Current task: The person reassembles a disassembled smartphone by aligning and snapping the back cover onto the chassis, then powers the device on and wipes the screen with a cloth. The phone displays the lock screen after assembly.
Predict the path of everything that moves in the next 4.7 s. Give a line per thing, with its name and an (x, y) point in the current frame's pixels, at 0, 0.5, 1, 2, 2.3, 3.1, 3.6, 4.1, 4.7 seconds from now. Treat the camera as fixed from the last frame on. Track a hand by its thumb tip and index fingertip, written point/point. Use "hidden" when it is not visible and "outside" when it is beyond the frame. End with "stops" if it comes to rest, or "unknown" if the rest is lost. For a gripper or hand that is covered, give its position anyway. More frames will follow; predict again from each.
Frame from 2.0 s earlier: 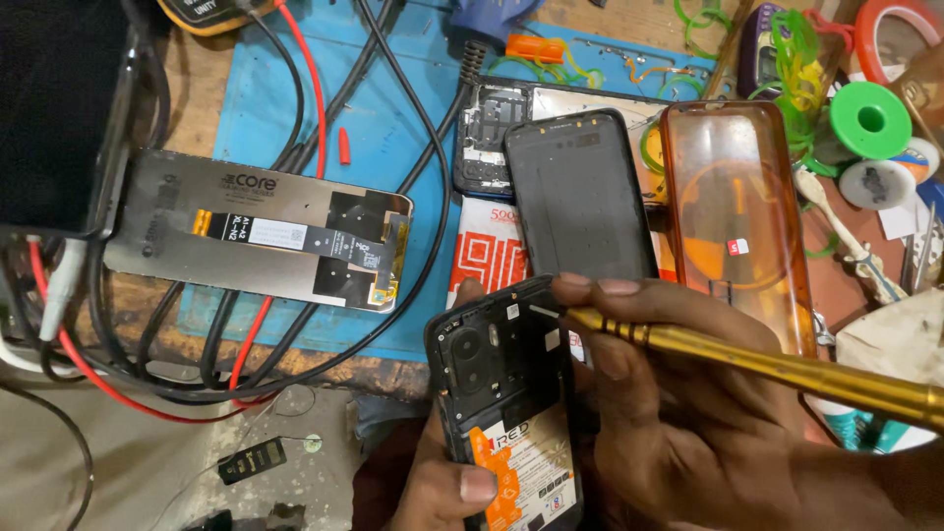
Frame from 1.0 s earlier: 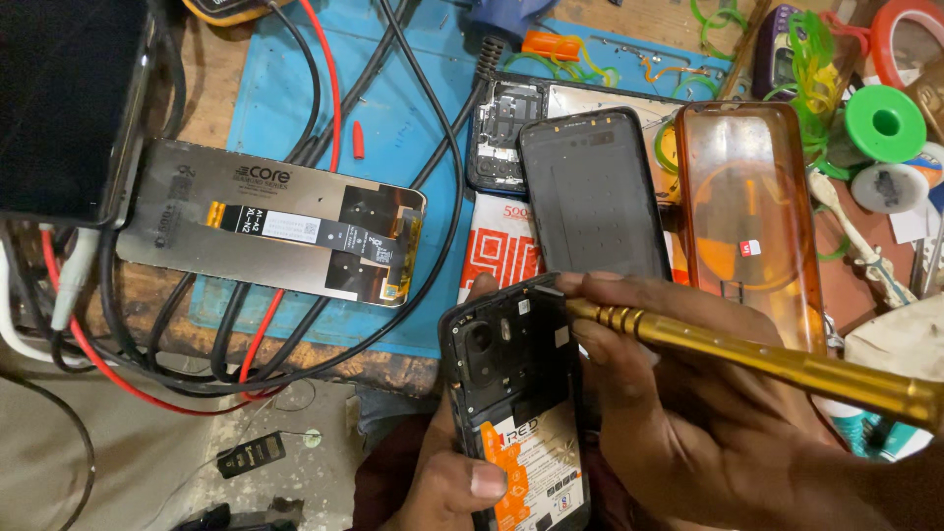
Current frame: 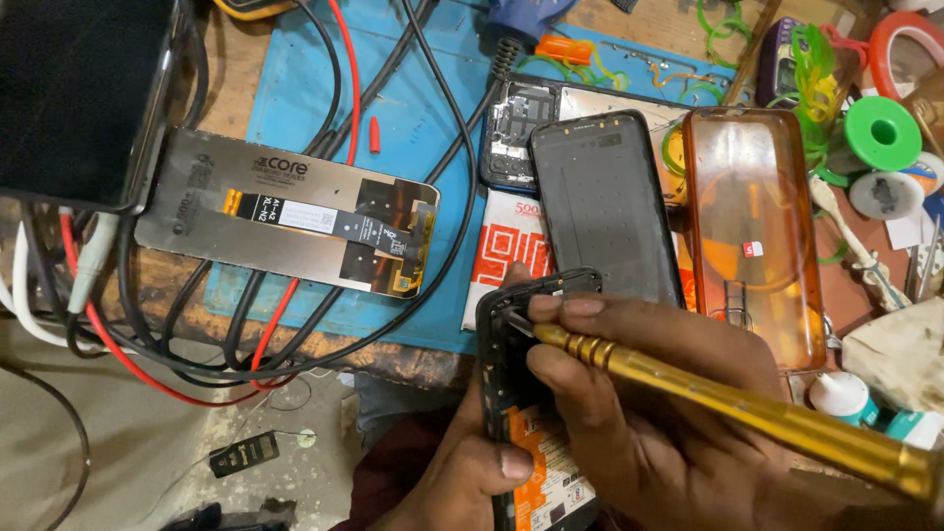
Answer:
black smartphone with orange-labelled battery: (537, 420) (518, 420) (504, 414) (433, 355) (420, 346) (414, 367) (446, 367) (461, 370) (480, 361)
gold precision screwdriver: (723, 401) (662, 380) (586, 406) (899, 278) stops
black phone back cover: (608, 218) (608, 218) (608, 218) (608, 218) (642, 259) (701, 240) (601, 251) stops
left hand: (502, 463)/(536, 317) (491, 453)/(519, 336) (492, 462)/(515, 329) (309, 331)/(455, 257) (297, 324)/(428, 235) (388, 380)/(455, 251) (499, 420)/(507, 267) (503, 428)/(528, 282) (470, 399)/(540, 267)
right hand: (555, 362)/(589, 305) (536, 358)/(546, 294) (534, 399)/(537, 338) (750, 360)/(795, 311) (667, 411)/(673, 385) (744, 401)/(819, 355) (611, 474)/(583, 425) (606, 459)/(588, 424) (626, 448)/(593, 409)

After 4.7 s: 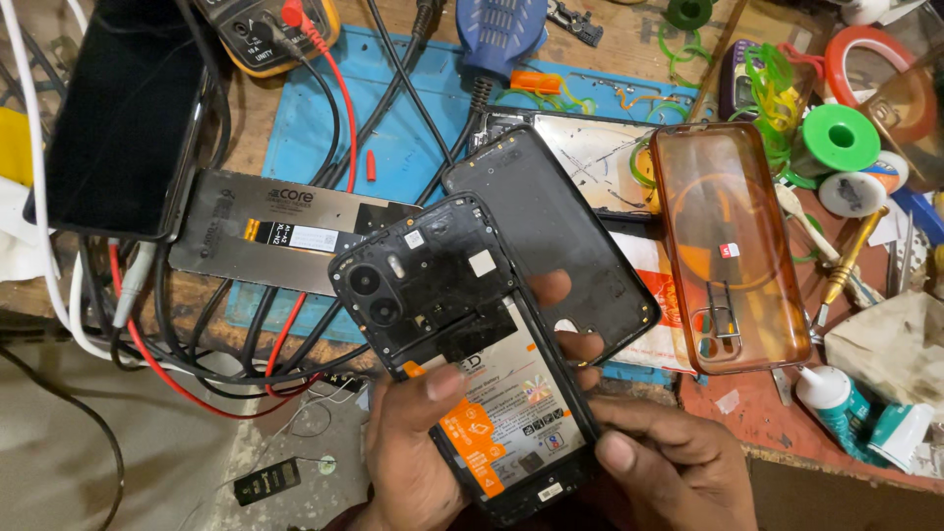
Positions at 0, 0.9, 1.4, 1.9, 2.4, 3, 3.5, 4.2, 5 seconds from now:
black smartphone with orange-labelled battery: (469, 357) (375, 349) (466, 379) (450, 378) (475, 369) (506, 360) (472, 319) (478, 334) (669, 364)
black phone back cover: (558, 243) (760, 313) (692, 368) (674, 340) (498, 391) (495, 382) (468, 328) (473, 350) (712, 383)
left hand: (445, 367)/(512, 268) (252, 341)/(394, 247) (360, 332)/(514, 282) (339, 359)/(474, 264) (403, 355)/(511, 270) (412, 374)/(530, 274) (378, 363)/(409, 243) (348, 415)/(487, 256) (618, 376)/(706, 320)
right hand: (614, 443)/(583, 409) (904, 383)/(880, 352) (759, 296)/(853, 239) (694, 441)/(673, 345) (547, 504)/(560, 378) (534, 479)/(547, 371) (592, 453)/(603, 396) (593, 461)/(584, 439) (691, 398)/(728, 341)

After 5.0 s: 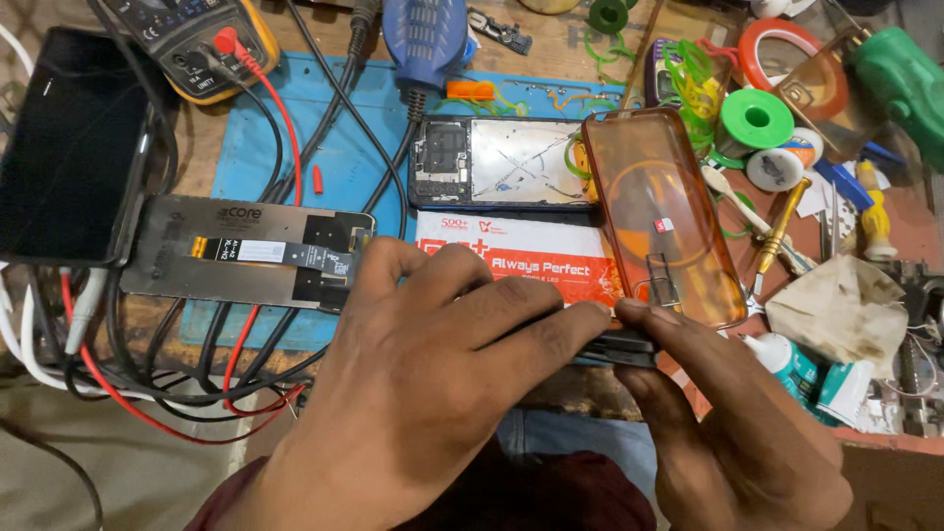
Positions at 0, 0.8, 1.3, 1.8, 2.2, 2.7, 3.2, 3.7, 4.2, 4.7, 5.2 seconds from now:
black smartphone with orange-labelled battery: (590, 345) (593, 356) (579, 375) (600, 460) (599, 478) (607, 482) (570, 407) (586, 363) (652, 420) (654, 349) (604, 385)
black phone back cover: (597, 351) (600, 360) (584, 376) (605, 463) (604, 481) (589, 445) (575, 408) (586, 363) (660, 413) (658, 347) (672, 376)
left hand: (534, 360)/(602, 297) (574, 372)/(580, 313) (575, 410)/(588, 319) (653, 468)/(676, 397) (663, 466)/(685, 420) (687, 466)/(699, 429) (712, 486)/(710, 429) (704, 482)/(710, 446) (723, 472)/(696, 374) (610, 365)/(578, 245) (668, 407)/(590, 261)
right hand: (625, 378)/(648, 318) (623, 374)/(649, 311) (641, 406)/(664, 337) (647, 423)/(674, 374) (660, 460)/(673, 396) (638, 437)/(662, 370) (629, 453)/(662, 410) (640, 461)/(657, 424) (653, 429)/(680, 371) (709, 406)/(737, 355) (731, 418)/(674, 358)

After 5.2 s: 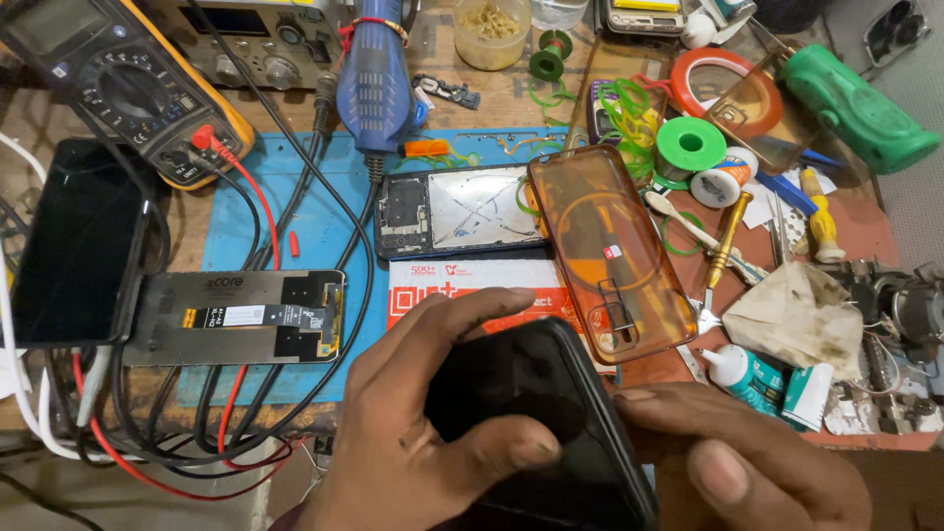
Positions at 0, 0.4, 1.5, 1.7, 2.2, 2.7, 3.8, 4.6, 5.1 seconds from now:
black smartphone with orange-labelled battery: (538, 420) (521, 440) (449, 343) (448, 354) (435, 371) (436, 399) (482, 423) (519, 361) (512, 393)
black phone back cover: (597, 406) (557, 384) (456, 333) (454, 345) (453, 348) (442, 383) (488, 431) (525, 370) (519, 402)
left hand: (571, 438)/(506, 309) (567, 488)/(507, 345) (444, 329)/(358, 249) (453, 345)/(344, 258) (499, 377)/(273, 244) (447, 443)/(289, 273) (369, 460)/(497, 311) (373, 407)/(506, 340) (342, 402)/(502, 387)
right hand: (665, 440)/(617, 386) (642, 478)/(623, 411) (577, 470)/(598, 425) (580, 476)/(581, 437) (594, 488)/(592, 443) (488, 510)/(507, 367) (532, 395)/(620, 197) (563, 348)/(721, 177) (586, 362)/(712, 225)

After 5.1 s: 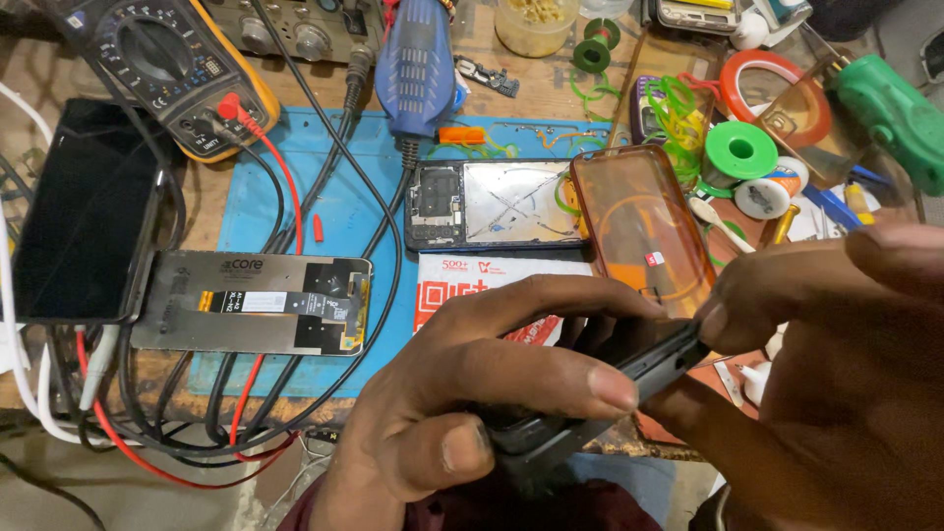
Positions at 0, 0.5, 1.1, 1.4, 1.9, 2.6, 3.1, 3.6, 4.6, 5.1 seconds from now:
black smartphone with orange-labelled battery: (590, 406) (574, 388) (537, 301) (466, 286) (438, 268) (446, 301) (451, 302) (525, 341) (470, 363) (399, 337)
black phone back cover: (597, 416) (580, 403) (545, 313) (469, 294) (441, 268) (449, 301) (468, 313) (534, 353) (477, 377) (405, 347)
left hand: (462, 418)/(604, 403) (420, 425)/(578, 363) (391, 363)/(537, 226) (325, 331)/(434, 151) (296, 331)/(328, 152) (283, 322)/(327, 177) (344, 401)/(421, 196) (389, 421)/(540, 308) (306, 416)/(480, 335) (229, 414)/(373, 308)
right hand: (638, 372)/(811, 241) (605, 378)/(776, 219) (531, 341)/(638, 222) (496, 355)/(589, 223) (457, 389)/(570, 235) (468, 400)/(582, 283) (487, 421)/(597, 241) (525, 389)/(711, 234) (514, 372)/(593, 251) (501, 379)/(579, 256)

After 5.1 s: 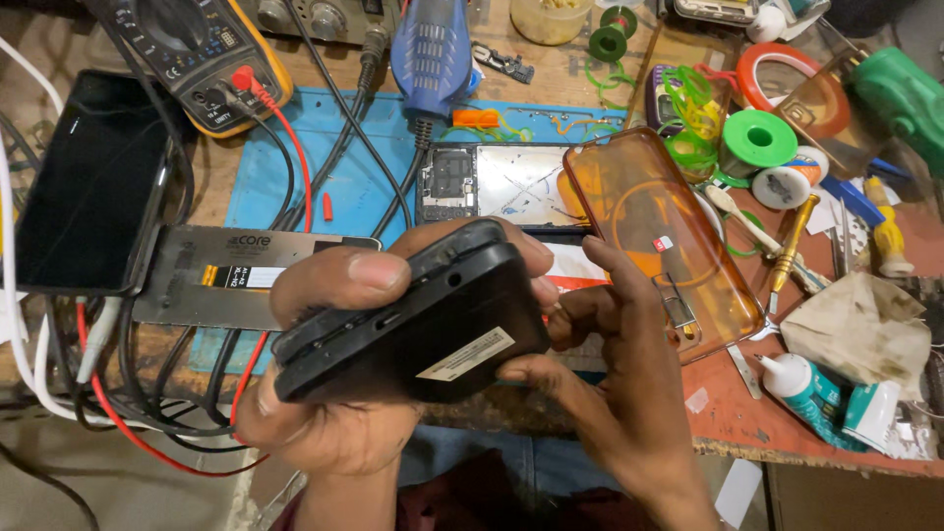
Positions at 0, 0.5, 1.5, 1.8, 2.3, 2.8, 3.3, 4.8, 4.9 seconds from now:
black smartphone with orange-labelled battery: (413, 322) (406, 351) (389, 309) (396, 337) (507, 369) (521, 331) (547, 425) hidden (624, 515)
black phone back cover: (419, 332) (413, 355) (402, 300) (413, 322) (530, 355) (547, 317) (620, 361) (514, 328) (514, 328)
left hand: (246, 385)/(393, 283) (261, 352)/(442, 255) (237, 406)/(264, 259) (207, 450)/(266, 232) (436, 363)/(557, 295) (503, 413)/(446, 232) (536, 465)/(477, 260) unknown
right hand: (512, 372)/(593, 249) (527, 360)/(604, 241) (456, 425)/(531, 254) (451, 449)/(498, 267) (565, 408)/(577, 243) (588, 482)/(589, 320) (638, 512)/(633, 296) (641, 424)/(662, 344) (614, 493)/(593, 394)

